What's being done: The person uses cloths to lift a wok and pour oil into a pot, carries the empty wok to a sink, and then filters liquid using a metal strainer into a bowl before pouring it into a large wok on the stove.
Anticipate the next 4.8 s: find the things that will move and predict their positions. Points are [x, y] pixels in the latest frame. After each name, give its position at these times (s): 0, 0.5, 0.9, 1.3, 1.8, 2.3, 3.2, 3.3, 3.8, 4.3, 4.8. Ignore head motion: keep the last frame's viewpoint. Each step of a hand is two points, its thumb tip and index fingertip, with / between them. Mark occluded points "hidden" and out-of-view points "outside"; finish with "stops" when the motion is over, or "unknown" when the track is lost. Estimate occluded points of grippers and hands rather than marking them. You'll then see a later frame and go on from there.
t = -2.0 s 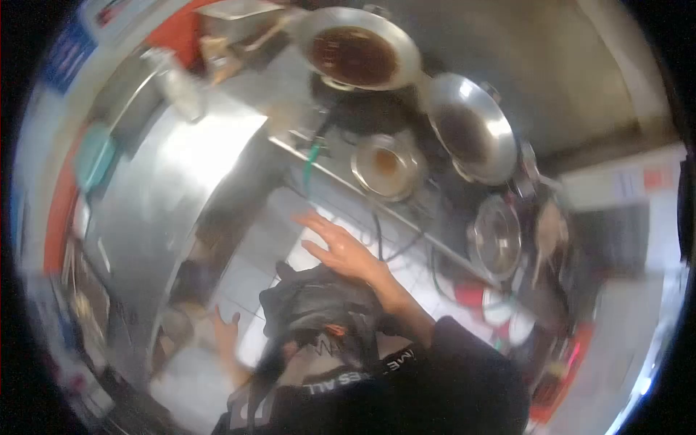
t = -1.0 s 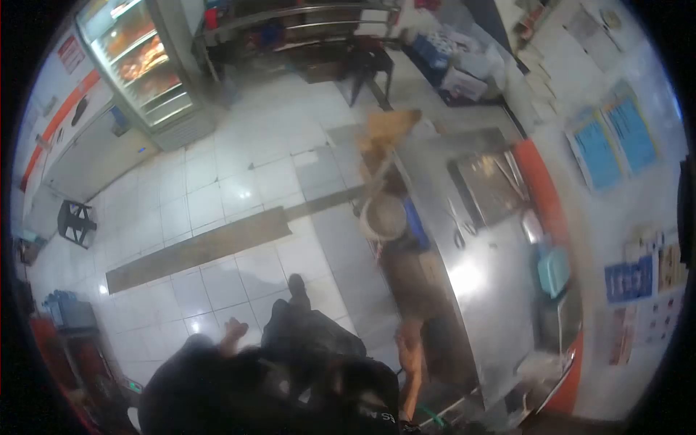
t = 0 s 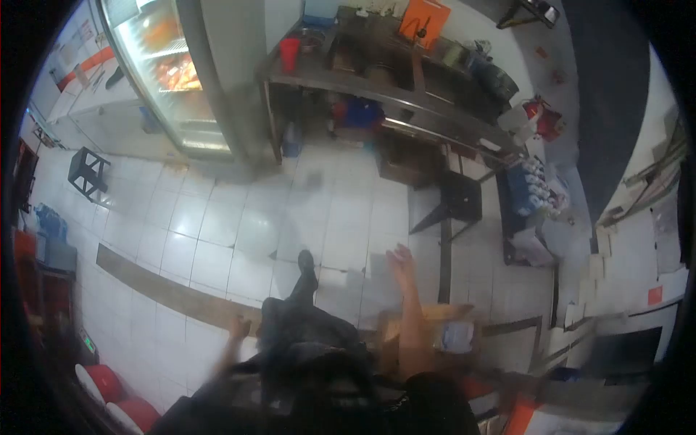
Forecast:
blue cloth: [363, 112] [363, 112] [363, 112] [353, 103] [246, 217] [183, 374] outside outside outside outside hidden
purple cloth: hidden hidden hidden [359, 94] [235, 201] [195, 348] outside outside outside outside outside
left hand: [250, 322]/[243, 317] [251, 216]/[245, 217] [311, 272]/[306, 278] [322, 267]/[319, 275] [256, 209]/[239, 213] [175, 384]/[185, 367] outside outside outside unknown
right hand: [388, 256]/[399, 248] [371, 120]/[382, 122] [365, 112]/[375, 110] [358, 101]/[365, 101] [267, 215]/[263, 209] [182, 348]/[174, 340] outside unknown

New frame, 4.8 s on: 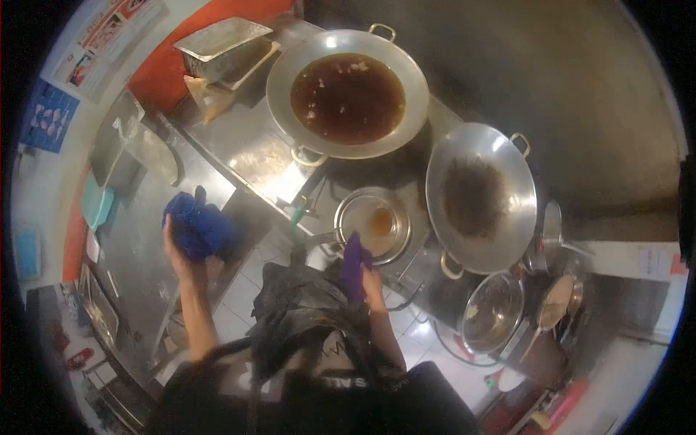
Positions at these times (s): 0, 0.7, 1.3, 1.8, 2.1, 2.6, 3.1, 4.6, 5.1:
blue cloth: [200, 227] [300, 179] [310, 165] [303, 137] [293, 137] [291, 147] [390, 209] [462, 246] [466, 240]
purple cloth: [355, 266] [456, 60] [380, 21] [387, 28] [412, 27] [501, 69] [579, 205] [589, 263] [590, 261]
large steel wok with two brass handles: [348, 95] [348, 95] [348, 95] [344, 80] [353, 79] [410, 105] [486, 205] [519, 262] [520, 261]
left hand: [168, 219]/[186, 199] [276, 176]/[290, 167] [290, 152]/[299, 157] [285, 114]/[294, 127] [278, 114]/[291, 126] [272, 134]/[273, 135] [383, 197]/[371, 184] [466, 228]/[457, 230] [467, 226]/[456, 229]
right hand: [361, 265]/[369, 268] [466, 56]/[462, 52] [380, 14]/[383, 13] [378, 13]/[388, 17] [404, 12]/[414, 20] [498, 50]/[500, 59] [585, 182]/[586, 189] [594, 246]/[595, 246] [594, 246]/[593, 248]

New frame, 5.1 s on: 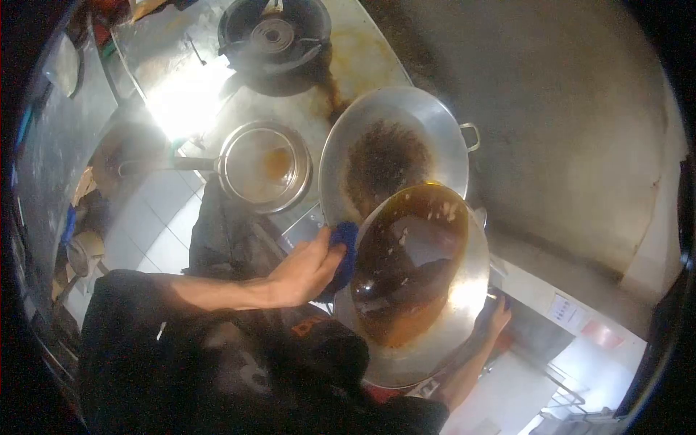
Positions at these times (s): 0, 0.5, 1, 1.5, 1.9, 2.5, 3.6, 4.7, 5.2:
blue cloth: [343, 254] [340, 255] [339, 260] [338, 267] [340, 271] [329, 272] [333, 280] [331, 283] [333, 286]
large steel wok with two brass handles: [411, 285] [409, 283] [410, 285] [411, 289] [411, 293] [413, 301] [415, 308] stops
left hand: [341, 248]/[330, 242] [336, 248]/[328, 238] [340, 249]/[332, 243] [343, 253]/[334, 243] [352, 259]/[335, 239] [337, 257]/[324, 235] [343, 268]/[333, 252] [341, 271]/[330, 253] [345, 276]/[332, 254]
right hand: [503, 297]/[501, 297] [502, 297]/[500, 294] [504, 296]/[502, 295] [508, 297]/[507, 298] [508, 299]/[507, 303] [509, 301]/[509, 305] [511, 302]/[510, 307] stops

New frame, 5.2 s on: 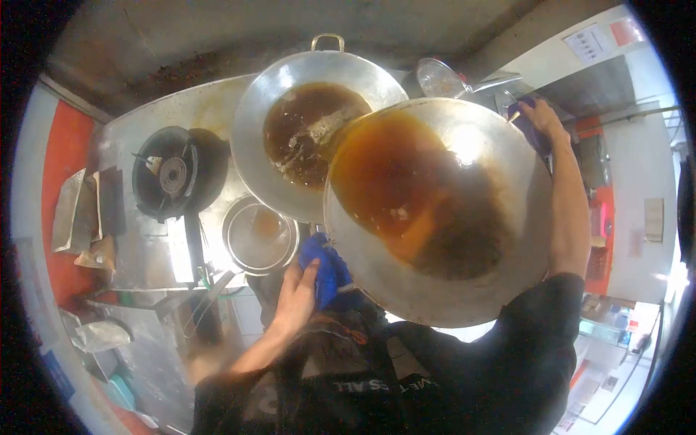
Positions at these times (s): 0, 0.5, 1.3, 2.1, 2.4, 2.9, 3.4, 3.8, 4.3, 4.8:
blue cloth: [325, 271] [326, 272] [328, 268] [327, 268] [328, 269] [320, 261] [275, 230] [224, 215] [211, 191] [367, 225]
purple cloth: [530, 125] [529, 124] [532, 121] [535, 123] [537, 124] [533, 129] [533, 136] [531, 139] [530, 131] [571, 191]
large steel wok with two brass handles: [438, 212] [438, 213] [439, 212] [442, 214] [442, 213] [438, 203] [412, 193] [390, 188] [373, 166] [480, 213]
left hand: [314, 260]/[309, 250] [315, 260]/[302, 255] [315, 258]/[308, 252] [316, 257]/[314, 251] [315, 258]/[311, 252] [305, 247]/[299, 238] [251, 209]/[251, 205] [204, 190]/[217, 183] [195, 171]/[205, 168] [350, 202]/[349, 204]
right hand: [521, 103]/[534, 104] [521, 103]/[533, 104] [523, 101]/[534, 103] [526, 102]/[539, 102] [528, 102]/[540, 103] [529, 106]/[539, 103] [528, 108]/[538, 106] [525, 109]/[534, 114] [523, 97]/[532, 108] [571, 164]/[576, 166]

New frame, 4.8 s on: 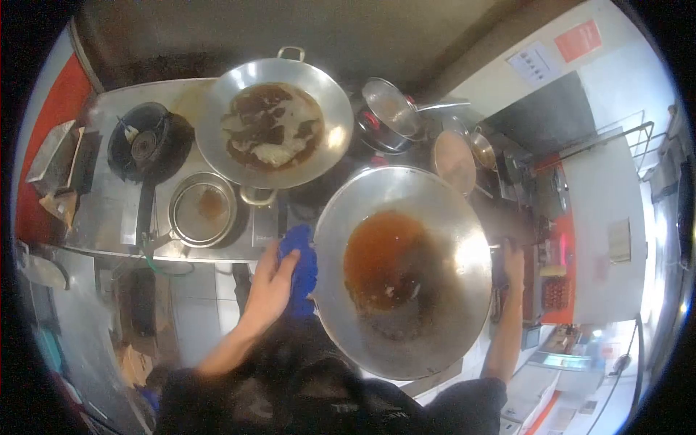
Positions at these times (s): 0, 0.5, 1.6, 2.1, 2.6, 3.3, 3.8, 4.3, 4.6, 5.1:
blue cloth: [300, 270] [400, 295] [434, 210] [434, 194] [429, 184] [432, 187] stops
purple cloth: [500, 262] [523, 278] [540, 220] [531, 179] [521, 133] [498, 80] [490, 70] [492, 66] stops
large steel wok with two brass handles: [401, 272] [458, 294] [481, 220] [477, 194] [475, 168] [475, 142] [471, 136] [475, 137] stops
left hand: [290, 251]/[290, 248] [400, 283]/[392, 276] [432, 196]/[419, 192] [430, 184]/[422, 179] [423, 177]/[414, 175] [422, 182]/[424, 184] [427, 185]/[430, 181] stops
right hand: [506, 241]/[512, 241] [527, 269]/[531, 271] [540, 202]/[543, 205] [529, 162]/[531, 162] [514, 120]/[517, 120] [491, 73]/[490, 74] [484, 65]/[483, 63] [486, 58]/[488, 58] [488, 58]/[489, 57] [491, 60]/[493, 60]

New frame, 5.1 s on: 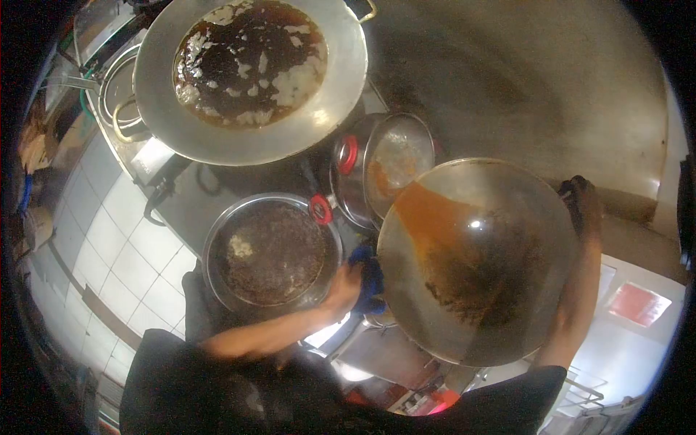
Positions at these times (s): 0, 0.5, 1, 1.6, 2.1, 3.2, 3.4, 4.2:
purple cloth: [573, 197] [574, 192] [573, 178] [575, 164] [575, 152] [570, 135] [580, 175] [493, 337]
large steel wok with two brass handles: [476, 262] [478, 260] [480, 258] [484, 254] [485, 252] [482, 246] [483, 257] [428, 307]
left hand: [362, 264]/[371, 264] [363, 263]/[374, 264] [365, 266]/[374, 268] [364, 271]/[373, 271] [365, 271]/[375, 271] [367, 268]/[381, 274] [361, 262]/[367, 267] [369, 273]/[355, 251]
right hand: [573, 182]/[572, 186] [575, 176]/[576, 182] [572, 168]/[577, 169] [576, 152]/[588, 157] [577, 139]/[589, 140] [575, 123]/[586, 126] [584, 169]/[594, 169] [514, 326]/[511, 322]

